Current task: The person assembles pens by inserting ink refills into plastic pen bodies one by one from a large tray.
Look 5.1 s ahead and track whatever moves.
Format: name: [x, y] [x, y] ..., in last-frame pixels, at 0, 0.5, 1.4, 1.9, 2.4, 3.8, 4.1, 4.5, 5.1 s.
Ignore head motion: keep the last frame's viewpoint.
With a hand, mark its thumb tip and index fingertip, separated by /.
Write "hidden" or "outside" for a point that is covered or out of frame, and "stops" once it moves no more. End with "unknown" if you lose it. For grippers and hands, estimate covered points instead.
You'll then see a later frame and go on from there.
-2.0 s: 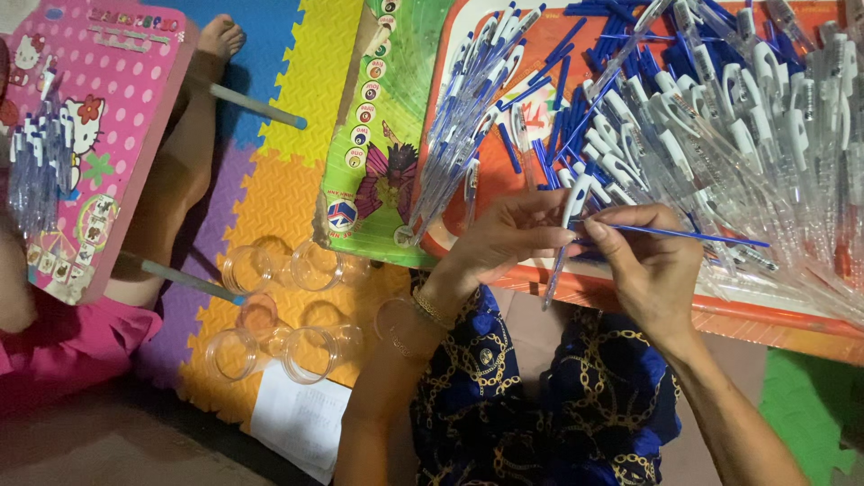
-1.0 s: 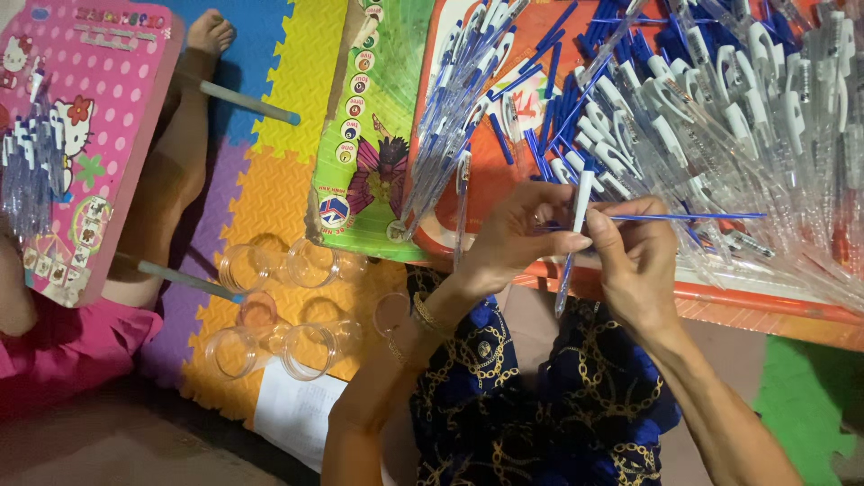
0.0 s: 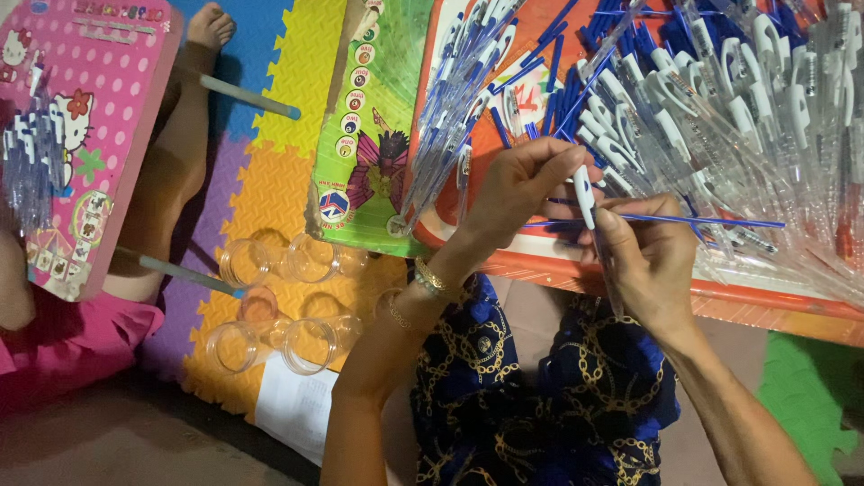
thin blue refill rod: [702, 220] [697, 208] [726, 179] [736, 166] [716, 182] [695, 172] [559, 145] [586, 140] [686, 171]
clear pen with white clip: [597, 236] [589, 246] [652, 220] [651, 205] [670, 193] hidden hidden hidden hidden
clear pen with white clip: [462, 189] [462, 189] [462, 189] [462, 189] hidden hidden hidden [461, 218] [545, 218]
left hand: [585, 149]/[594, 158] [594, 179]/[598, 177] [478, 93]/[487, 103] [574, 137]/[584, 142] [545, 121]/[543, 154] [479, 170]/[456, 184] [461, 191]/[463, 177] [478, 222]/[491, 165] [552, 205]/[570, 183]
right hand: [600, 217]/[612, 216] [600, 219]/[614, 224] [644, 222]/[668, 215] [647, 204]/[659, 199] [684, 204]/[700, 195] [606, 184]/[604, 182] [492, 181]/[488, 192] [535, 171]/[532, 174] [590, 179]/[600, 174]

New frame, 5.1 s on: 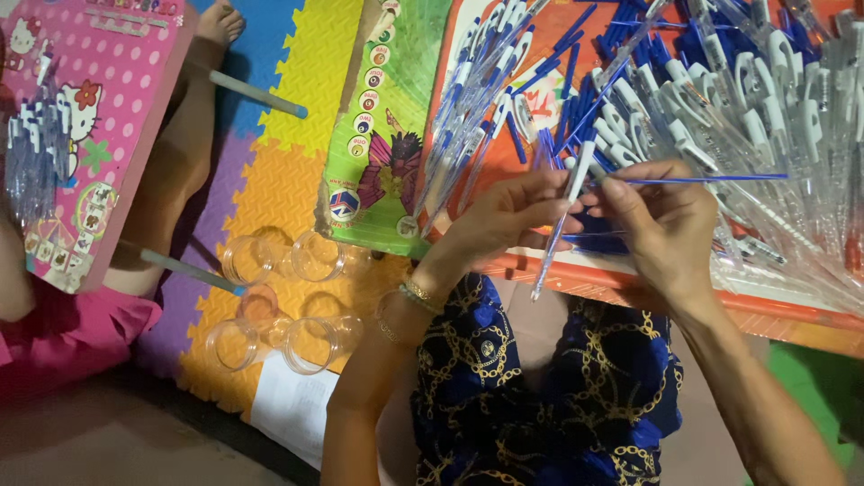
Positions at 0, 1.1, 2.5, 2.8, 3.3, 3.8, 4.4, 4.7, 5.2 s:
thin blue refill rod: [702, 178] [695, 203] [691, 205] [685, 209] [680, 187] [738, 188] [680, 198] [685, 209] [641, 213]
clear pen with white clip: [563, 219] [573, 223] [596, 236] [586, 230] [613, 229] [631, 223] [610, 204] [614, 210] hidden
blue ink refill: hidden hidden hidden hidden hidden [569, 160] [559, 148] [506, 114] [503, 204]
left hand: [567, 208]/[584, 186] [572, 218]/[589, 195] [570, 158]/[584, 154] [554, 128]/[562, 140] [562, 151]/[558, 135] [557, 132]/[557, 118] [572, 140]/[559, 103] [521, 107]/[486, 65] [470, 170]/[482, 173]
right hand: [606, 183]/[615, 179] [597, 201]/[602, 200] [590, 204]/[608, 203] [587, 209]/[602, 208] [614, 224]/[626, 218] [634, 224]/[644, 223] [603, 203]/[615, 196] [617, 201]/[623, 193] [566, 216]/[567, 218]

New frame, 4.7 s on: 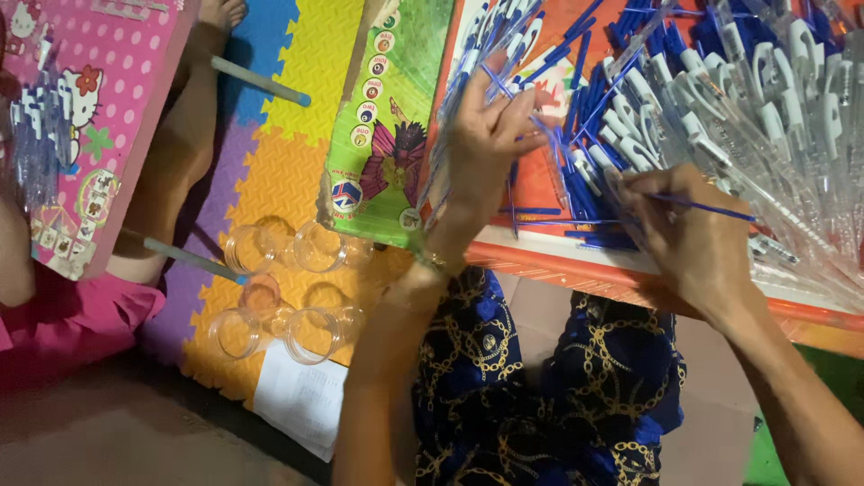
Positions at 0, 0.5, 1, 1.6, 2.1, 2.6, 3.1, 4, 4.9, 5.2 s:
thin blue refill rod: [699, 205] [653, 208] [617, 184] [676, 166] [711, 152] [737, 175] [737, 186] [744, 192] [741, 198] [722, 198]
clear pen with white clip: hidden [504, 130] [530, 141] [529, 115] [581, 180] [586, 189] [595, 192] [608, 197] [616, 213] [603, 226]
blue ink refill: [517, 104] [511, 196] hidden hidden hidden hidden hidden hidden hidden hidden
left hand: [533, 97]/[498, 52] [479, 161]/[490, 165] [500, 145]/[505, 149] [510, 143]/[523, 107] [596, 179]/[601, 174] [594, 189]/[614, 159] [605, 197]/[623, 169] [615, 203]/[625, 175] [631, 193]/[631, 158] [629, 142]/[634, 133]
right hand: [629, 195]/[635, 188] [577, 210]/[577, 212] [548, 208]/[551, 202] [588, 181]/[592, 181] [617, 147]/[621, 151] [633, 165]/[644, 161] [631, 171]/[644, 171] [632, 174]/[642, 179] [632, 185]/[653, 186] [609, 193]/[630, 194]

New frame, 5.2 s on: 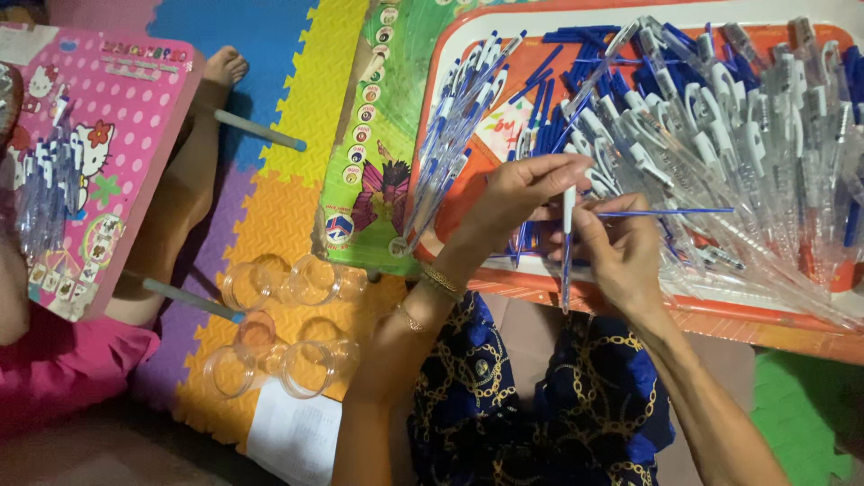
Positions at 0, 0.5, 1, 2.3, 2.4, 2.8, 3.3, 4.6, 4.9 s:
thin blue refill rod: [661, 212] [664, 214] [661, 213] [667, 223] [664, 223] [673, 215] [663, 222] [642, 165] [664, 200]
clear pen with white clip: [567, 243] [575, 227] [574, 231] [579, 241] [576, 241] [578, 242] [575, 234] [604, 195] [623, 200]
left hand: [579, 168]/[587, 161] [564, 158]/[571, 173] [564, 151]/[569, 165] [573, 158]/[583, 170] [577, 164]/[585, 173] [585, 169]/[588, 179] [551, 136]/[557, 150] [576, 201]/[583, 181] [559, 202]/[569, 192]
right hand: [567, 213]/[586, 213] [583, 211]/[595, 213] [582, 208]/[591, 208] [587, 213]/[598, 214] [571, 220]/[589, 221] [577, 217]/[593, 223] [575, 212]/[589, 220] [621, 195]/[631, 197] [639, 203]/[657, 195]

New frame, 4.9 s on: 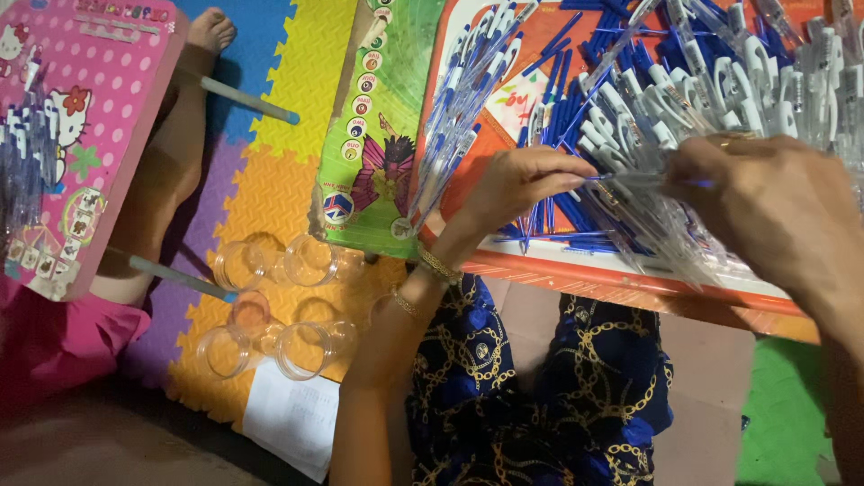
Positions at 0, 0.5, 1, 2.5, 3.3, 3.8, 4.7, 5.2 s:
thin blue refill rod: [694, 182] [701, 169] [640, 198] [729, 263] [731, 290] [663, 248] [672, 197] [668, 207]
clear pen with white clip: [648, 181] [659, 167] [581, 252] hidden hidden hidden hidden hidden
clear pen with white clip: [454, 174] [454, 174] [454, 174] [454, 174] [465, 144] [462, 157] [515, 214] [532, 220]
blue ink refill: [591, 178] [613, 171] [625, 178] [510, 163] stops
left hand: [579, 182]/[590, 172] [570, 183]/[589, 170] [579, 187]/[592, 180] [637, 237]/[652, 160] [481, 166]/[468, 143] [463, 168]/[461, 149] [524, 190]/[544, 168] [539, 191]/[561, 187]
right hand: [667, 184]/[685, 177] [683, 185]/[692, 161] [605, 196]/[608, 184] [648, 227]/[656, 224] [651, 252]/[653, 248] [578, 231]/[577, 230] [582, 193]/[577, 184] [579, 204]/[589, 195]

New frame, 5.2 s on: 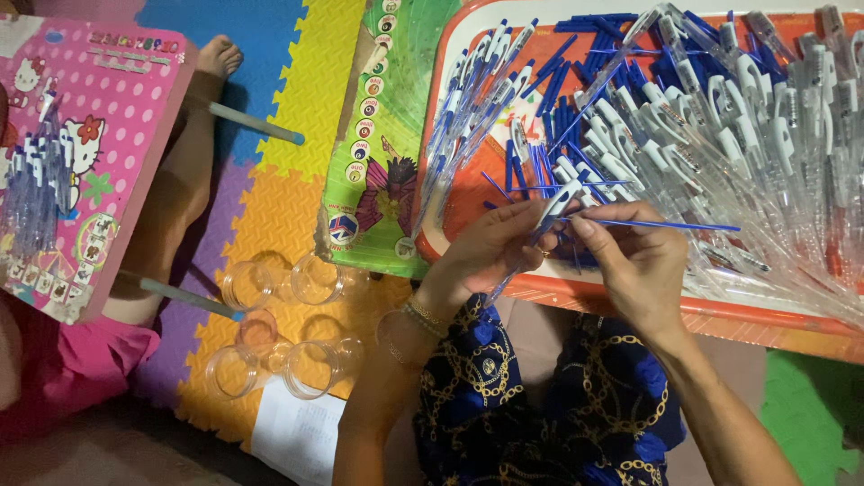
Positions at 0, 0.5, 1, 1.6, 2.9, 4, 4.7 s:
thin blue refill rod: [667, 224] [664, 233] [661, 222] [659, 229] [644, 219] [615, 197] [685, 193]
clear pen with white clip: [532, 240] [547, 242] [554, 249] [565, 242] [560, 247] [593, 208] [634, 178]
left hand: [539, 209]/[561, 204] [550, 214]/[572, 199] [562, 233]/[572, 208] [549, 190]/[560, 184] [519, 140]/[525, 149] [561, 210]/[561, 200] [485, 199]/[501, 207]
right hand: [578, 222]/[588, 213] [571, 226]/[589, 220] [571, 226]/[592, 223] [570, 219]/[589, 220] [553, 228]/[571, 224] [620, 215]/[641, 225] [659, 180]/[651, 197]

